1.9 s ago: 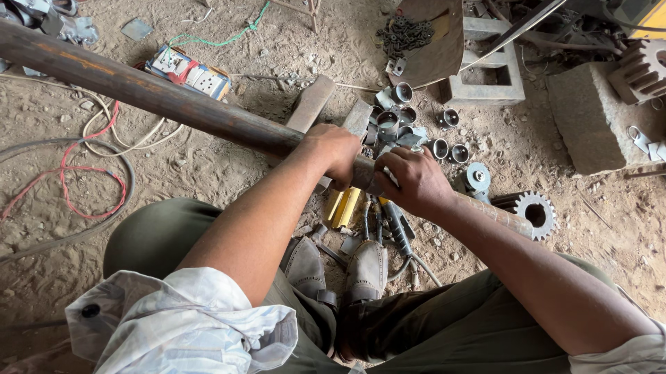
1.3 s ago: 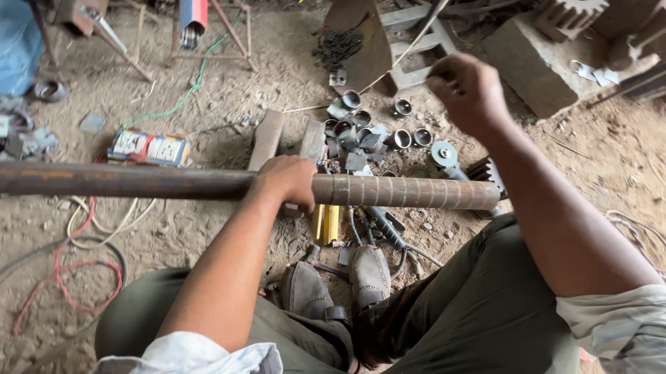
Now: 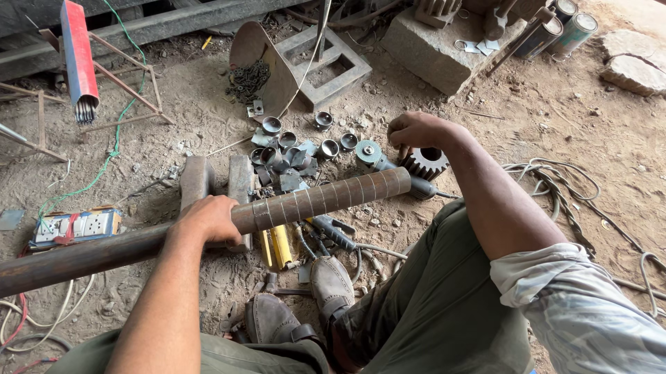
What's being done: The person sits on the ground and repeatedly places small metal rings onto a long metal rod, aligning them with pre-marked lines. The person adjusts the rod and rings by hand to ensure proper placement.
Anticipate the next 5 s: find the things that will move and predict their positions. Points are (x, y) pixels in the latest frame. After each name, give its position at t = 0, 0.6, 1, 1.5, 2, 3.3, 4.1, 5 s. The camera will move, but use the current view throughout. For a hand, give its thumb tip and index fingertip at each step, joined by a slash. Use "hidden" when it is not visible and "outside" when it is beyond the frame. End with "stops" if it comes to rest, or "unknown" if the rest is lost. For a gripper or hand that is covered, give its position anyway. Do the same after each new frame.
long rusty metal pipe with chalk lines: (211, 226) (212, 228) (212, 228) (209, 229) (209, 232) (205, 234) (202, 235) (197, 237)
right hand: (391, 141)/(392, 145) (380, 154)/(382, 159) (371, 158)/(374, 162) (361, 160)/(363, 165) (350, 164)/(353, 167) (325, 168)/(330, 171) (309, 174)/(315, 176) (287, 184)/(294, 183)

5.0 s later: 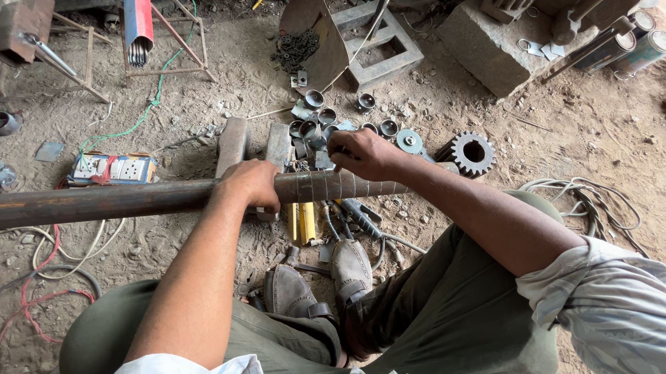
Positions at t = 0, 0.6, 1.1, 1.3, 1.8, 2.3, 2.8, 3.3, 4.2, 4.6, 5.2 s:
long rusty metal pipe with chalk lines: (229, 193) (228, 196) (220, 194) (214, 192) (206, 191) (197, 195) (181, 199) (166, 202) (186, 201) (191, 197) (194, 195)
metal sleeve ring: (286, 188) (287, 191) (287, 187) (298, 184) (312, 184) (312, 187) (301, 190) (297, 192) (301, 192) (304, 189) (305, 188)
left hand: (271, 214)/(272, 192) (271, 216)/(277, 195) (275, 215)/(280, 184) (293, 220)/(291, 175) (293, 200)/(296, 172) (294, 205)/(293, 184) (289, 212)/(285, 194) (283, 213)/(277, 189) (287, 220)/(280, 188) (294, 216)/(288, 175) (294, 213)/(295, 168)
right hand: (329, 155)/(334, 156) (309, 163)/(314, 164) (384, 140)/(384, 141) (419, 151)/(416, 152) (423, 156)/(416, 164) (424, 153)/(419, 157) stops

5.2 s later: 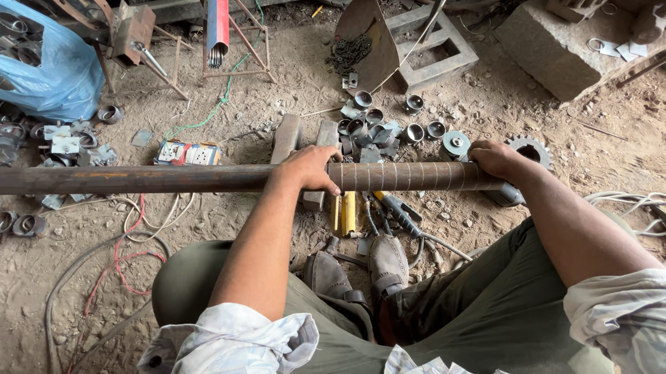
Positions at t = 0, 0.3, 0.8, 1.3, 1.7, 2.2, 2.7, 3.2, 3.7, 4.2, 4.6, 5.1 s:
left hand: (336, 198)/(340, 158) (338, 208)/(335, 164) (334, 201)/(332, 175) (324, 183)/(333, 171) (326, 185)/(330, 173) (334, 195)/(331, 173) (334, 196)/(332, 175) (335, 198)/(331, 177) (335, 199)/(332, 177) (336, 199)/(338, 167) (326, 182)/(334, 162) (324, 181)/(330, 170)
right hand: (472, 152)/(468, 155) (473, 153)/(469, 155) (473, 152)/(469, 154) (474, 151)/(471, 153) (475, 147)/(472, 151) (474, 148)/(470, 151) (475, 147)/(471, 149) (479, 150)/(474, 152) (476, 150)/(474, 152) (474, 147)/(471, 149) (481, 154)/(483, 155) (484, 143)/(482, 150)

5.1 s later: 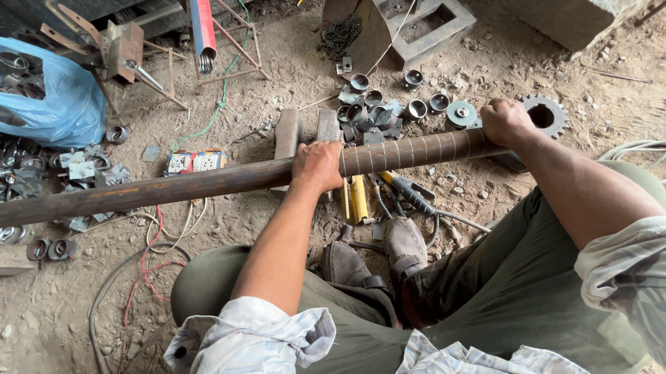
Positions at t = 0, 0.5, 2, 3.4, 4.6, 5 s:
long rusty metal pipe with chalk lines: (257, 176) (258, 176) (241, 176) (251, 176) (256, 174) (257, 168)
metal sleeve ring: (351, 161) (351, 163) (349, 161) (340, 162) (339, 162) (337, 152)
left hand: (328, 173)/(332, 161) (331, 177)/(331, 162) (327, 173)/(332, 158) (330, 184)/(330, 157) (324, 186)/(322, 159) (322, 173)/(319, 145)
right hand: (489, 111)/(489, 119) (490, 112)/(488, 120) (487, 113)/(482, 113) (492, 119)/(492, 130) (494, 127)/(493, 129) (495, 126)/(491, 113)

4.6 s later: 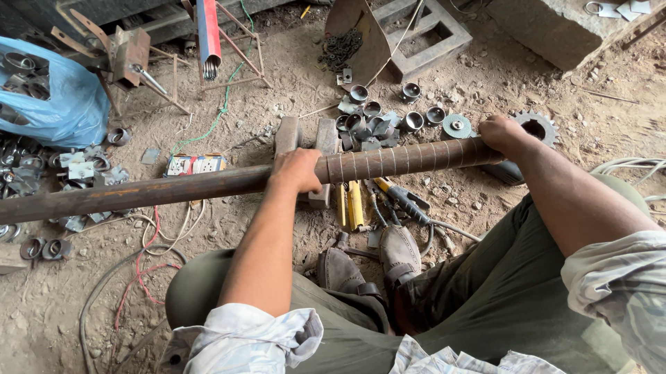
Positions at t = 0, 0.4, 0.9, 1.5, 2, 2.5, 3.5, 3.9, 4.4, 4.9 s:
long rusty metal pipe with chalk lines: (254, 179) (255, 172) (254, 171) (257, 170) (257, 169) (259, 172) (255, 170) (251, 171) (256, 168) (261, 163)
metal sleeve ring: (335, 168) (333, 159) (333, 159) (333, 159) (333, 158) (337, 160) (336, 159) (341, 158) (341, 157) (339, 149)
small piece of chalk: hidden hidden hidden hidden hidden hidden hidden (448, 87) (351, 123) (337, 128)
left hand: (320, 191)/(319, 165) (318, 179)/(316, 152) (316, 181)/(311, 151) (320, 180)/(311, 152) (317, 181)/(309, 155) (311, 179)/(312, 159) (303, 171)/(307, 158) (306, 175)/(315, 149) (340, 162)/(324, 119) (339, 131)/(329, 120)
right hand: (486, 139)/(485, 142) (487, 139)/(483, 126) (485, 132)/(485, 129) (492, 111)/(489, 113) (491, 111)/(486, 115) (494, 114)/(490, 121) (497, 111)/(496, 111) (449, 90)/(450, 93) (353, 123)/(356, 124) (343, 125)/(343, 130)

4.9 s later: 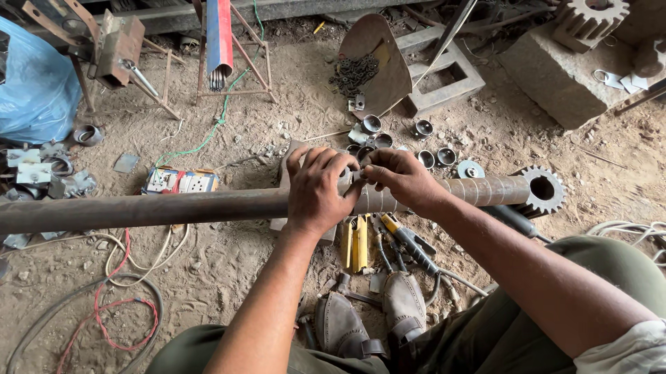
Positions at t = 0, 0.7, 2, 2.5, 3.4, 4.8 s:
long rusty metal pipe with chalk lines: (265, 204) (265, 204) (259, 212) (258, 213) (254, 216) (241, 222)
metal sleeve ring: (360, 198) (360, 198) (356, 207) (355, 208) (352, 208) (347, 216)
left hand: (362, 178)/(353, 166) (357, 173)/(352, 169) (305, 212)/(319, 193) (308, 209)/(320, 194) (305, 206)/(317, 192) (306, 233)/(308, 211)
right hand: (365, 171)/(362, 175) (367, 168)/(361, 171) (352, 189)/(352, 185) (349, 190)/(353, 186) (345, 192)/(349, 187) (347, 203)/(349, 199)

